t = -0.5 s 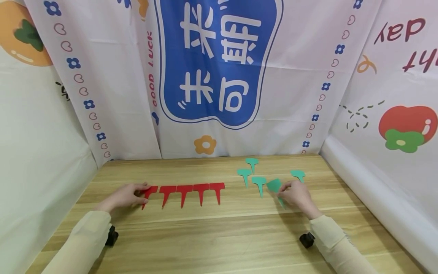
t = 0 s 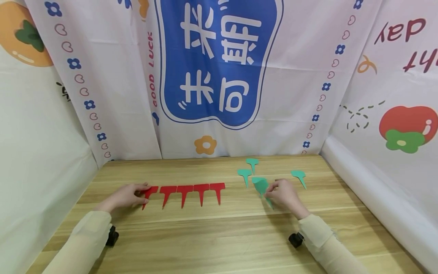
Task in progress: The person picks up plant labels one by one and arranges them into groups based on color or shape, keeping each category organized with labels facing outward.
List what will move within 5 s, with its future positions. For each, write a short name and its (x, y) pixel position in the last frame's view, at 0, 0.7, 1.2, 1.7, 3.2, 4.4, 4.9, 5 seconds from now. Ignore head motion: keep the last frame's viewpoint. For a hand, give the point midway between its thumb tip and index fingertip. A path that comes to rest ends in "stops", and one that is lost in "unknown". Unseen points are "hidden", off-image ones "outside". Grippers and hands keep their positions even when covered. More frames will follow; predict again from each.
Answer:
green T-shaped plant label: (263, 189) (242, 189) (227, 192) (212, 198) (169, 215) (149, 224) (144, 226) (143, 225)
right hand: (261, 194) (240, 195) (225, 199) (210, 205) (171, 220) (152, 227) (147, 228) (146, 228)

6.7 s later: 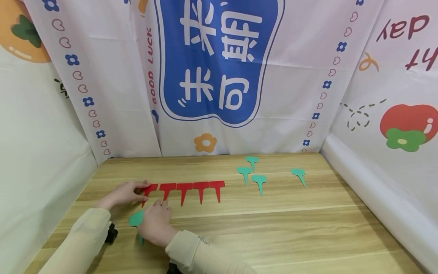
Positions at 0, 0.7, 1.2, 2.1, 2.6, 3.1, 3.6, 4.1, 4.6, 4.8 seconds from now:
left hand: (145, 191) (145, 191) (145, 190) (145, 191) (145, 191) (145, 191) (143, 191) (140, 197) (138, 202) (138, 205)
right hand: (140, 220) (137, 226) (134, 226) (142, 220) (154, 211) (173, 198) (194, 187) (210, 182) (224, 177) (228, 174)

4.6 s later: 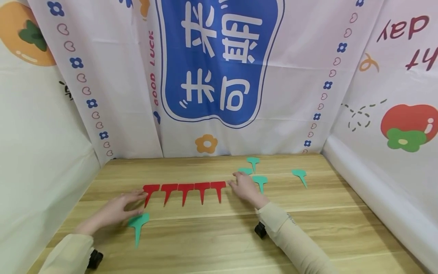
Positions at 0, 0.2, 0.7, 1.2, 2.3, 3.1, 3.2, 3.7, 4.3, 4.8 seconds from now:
left hand: (140, 202) (140, 205) (138, 213) (139, 218) (139, 220) unknown
right hand: (225, 177) (229, 175) (240, 173) (249, 174) (258, 179) (258, 189) (258, 188) stops

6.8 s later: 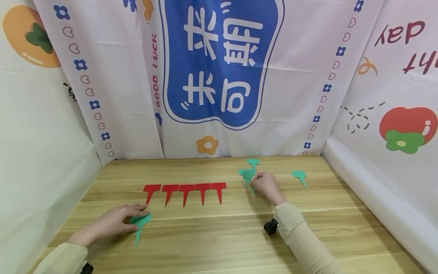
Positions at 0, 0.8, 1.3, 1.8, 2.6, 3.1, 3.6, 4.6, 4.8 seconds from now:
green T-shaped plant label: (249, 178) (231, 183) (218, 186) (205, 190) (187, 203) (175, 210) (170, 214) (164, 220) (162, 220)
right hand: (246, 184) (227, 189) (214, 193) (202, 197) (186, 209) (173, 216) (172, 220) (165, 224) (164, 224)

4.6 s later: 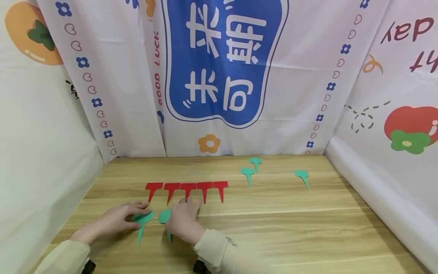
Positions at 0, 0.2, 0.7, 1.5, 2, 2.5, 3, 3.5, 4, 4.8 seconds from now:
right hand: (167, 222) (166, 222) (162, 221) (164, 217) (174, 196) (193, 183) (210, 177) (222, 174) (232, 174) (242, 174)

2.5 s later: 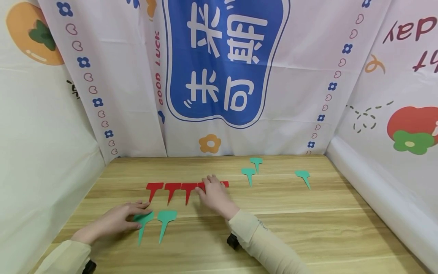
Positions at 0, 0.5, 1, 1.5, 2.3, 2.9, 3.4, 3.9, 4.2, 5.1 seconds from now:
right hand: (194, 184) (211, 177) (222, 174) (233, 174) (243, 174) (246, 177) stops

